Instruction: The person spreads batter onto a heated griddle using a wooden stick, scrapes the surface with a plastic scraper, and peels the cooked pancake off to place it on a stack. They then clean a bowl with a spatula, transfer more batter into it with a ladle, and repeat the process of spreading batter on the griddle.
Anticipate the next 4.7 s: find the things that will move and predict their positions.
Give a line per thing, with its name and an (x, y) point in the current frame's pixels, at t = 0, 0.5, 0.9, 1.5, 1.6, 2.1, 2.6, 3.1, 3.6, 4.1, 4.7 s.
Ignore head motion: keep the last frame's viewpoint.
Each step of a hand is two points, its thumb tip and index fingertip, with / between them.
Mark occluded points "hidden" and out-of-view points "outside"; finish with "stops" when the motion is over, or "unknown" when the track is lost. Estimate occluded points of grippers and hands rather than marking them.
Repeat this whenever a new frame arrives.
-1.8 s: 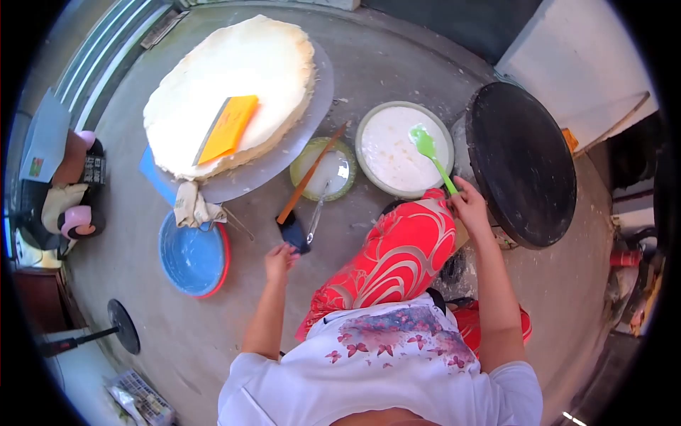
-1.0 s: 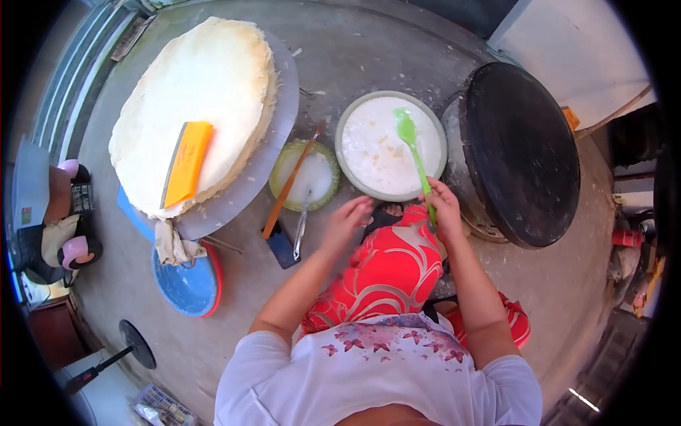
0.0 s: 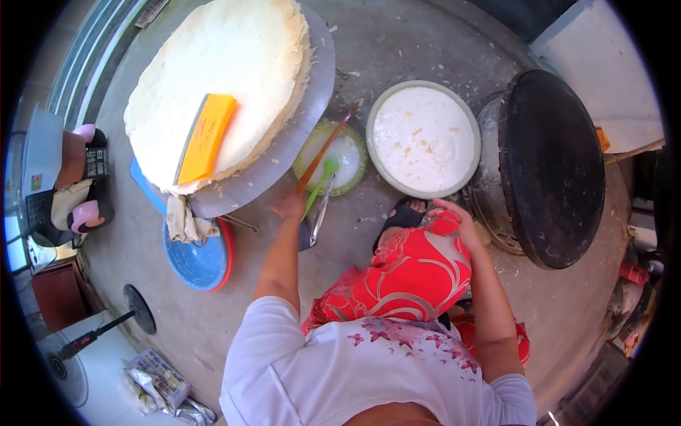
long wooden spreading stick: (325, 148) (378, 118) (415, 143) (376, 172) (374, 173) (388, 173) (442, 184) (480, 200) (513, 195) (513, 210) (512, 209)
metal ladle: (322, 207) (322, 207) (322, 207) (322, 207) (322, 207) (322, 207) (322, 207) (323, 189) (407, 178) (408, 173) (420, 172)
left hand: (299, 193)/(292, 184) (380, 176)/(386, 167) (321, 199)/(305, 186) (312, 204)/(312, 208) (315, 210)/(315, 214) (313, 203)/(308, 203) (331, 211)/(326, 208) (327, 197)/(325, 202) (383, 205)/(379, 204) (388, 195)/(381, 196) (401, 192)/(392, 194)
right hand: (441, 214)/(435, 200) (407, 182)/(404, 168) (459, 201)/(455, 199) (414, 190)/(407, 177) (408, 190)/(401, 179) (429, 201)/(427, 185) (477, 256)/(482, 236) (503, 281)/(504, 277) (519, 278)/(518, 274) (520, 292)/(521, 287) (520, 289)/(521, 283)

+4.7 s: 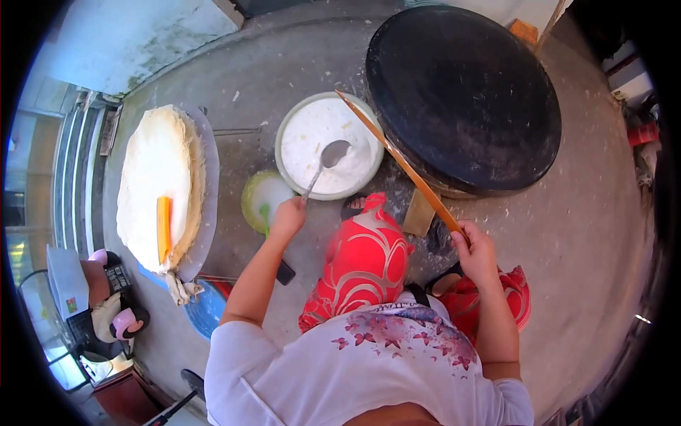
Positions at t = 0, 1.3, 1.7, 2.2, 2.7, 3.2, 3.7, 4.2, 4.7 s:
long wooden spreading stick: (402, 162) (400, 168) (405, 167) (396, 164) (403, 163) (399, 162) (397, 148) (416, 143) (462, 134)
metal ladle: (316, 178) (308, 183) (305, 170) (310, 181) (307, 174) (306, 181) (315, 195) (260, 185) (311, 49)
left hand: (306, 202)/(304, 207) (303, 208)/(301, 211) (301, 195)/(306, 200) (302, 209)/(299, 211) (303, 202)/(308, 206) (296, 211)/(294, 214) (308, 205)/(318, 211) (257, 210)/(275, 210) (302, 81)/(324, 87)
right hand: (455, 234)/(456, 227) (452, 235)/(453, 227) (454, 232)/(454, 225) (449, 230)/(450, 222) (453, 231)/(454, 224) (452, 231)/(453, 223) (455, 222)/(452, 217) (456, 235)/(457, 221) (498, 211)/(500, 199)

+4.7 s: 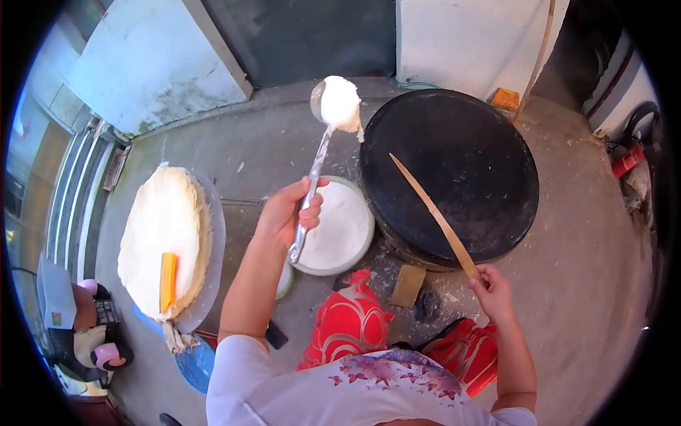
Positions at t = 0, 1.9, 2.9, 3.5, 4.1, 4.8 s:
long wooden spreading stick: (439, 217) (425, 167) (433, 148) (450, 135) (460, 128) (479, 132)
metal ladle: (317, 167) (339, 160) (318, 240) stops
left hand: (307, 180)/(324, 185) (329, 178)/(348, 173) (311, 252)/(325, 248) stops
right hand: (472, 280)/(474, 269) (446, 198)/(436, 181) (449, 185)/(450, 168) (463, 171)/(465, 154) (470, 167)/(470, 148) (480, 168)/(487, 152)

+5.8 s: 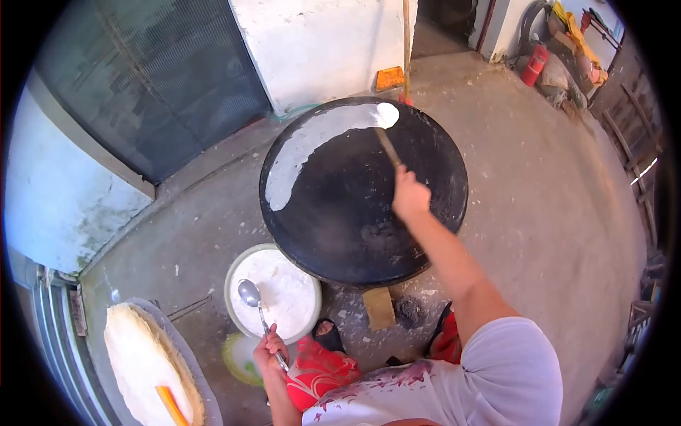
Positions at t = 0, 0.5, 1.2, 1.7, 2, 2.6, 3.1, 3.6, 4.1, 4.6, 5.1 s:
long wooden spreading stick: (389, 149) (422, 147) (434, 144) (409, 152) (434, 158) (405, 157) (356, 182) (377, 182) (337, 218) (343, 259) (275, 240)
metal ladle: (264, 322) (242, 329) (258, 332) (258, 331) (258, 334) (257, 334) (257, 336) (255, 338) (254, 339) (253, 345) (251, 348)
left hand: (264, 334)/(272, 326) (242, 342)/(250, 332) (260, 348)/(271, 337) (259, 348)/(271, 337) (259, 349)/(271, 340) (259, 350)/(271, 340) (258, 350)/(270, 340) (258, 352)/(269, 342) (255, 354)/(267, 344) (254, 358)/(266, 348) (253, 363)/(265, 353)
right hand: (404, 189)/(406, 168) (434, 185)/(438, 169) (457, 169)/(449, 163) (428, 174)/(422, 170) (449, 187)/(447, 181) (420, 190)/(416, 182) (393, 196)/(388, 190) (408, 205)/(403, 196) (377, 230)/(370, 221) (393, 284)/(386, 273) (298, 282)/(298, 258)

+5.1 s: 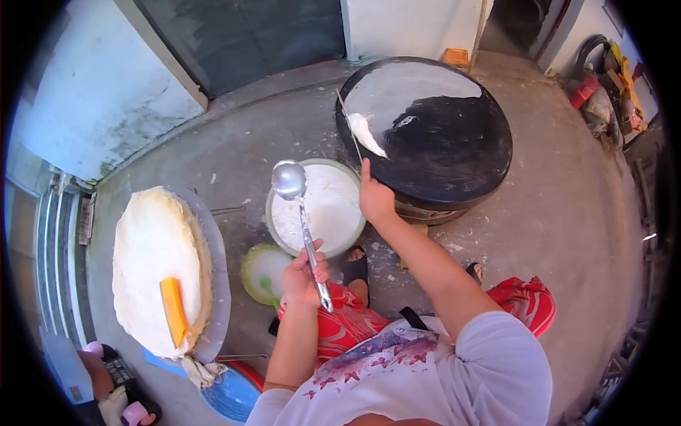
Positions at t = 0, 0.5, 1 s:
long wooden spreading stick: (354, 140) (356, 154) (388, 175)
right hand: (364, 184)/(370, 161) (357, 194)/(365, 166) (379, 222)/(393, 193)

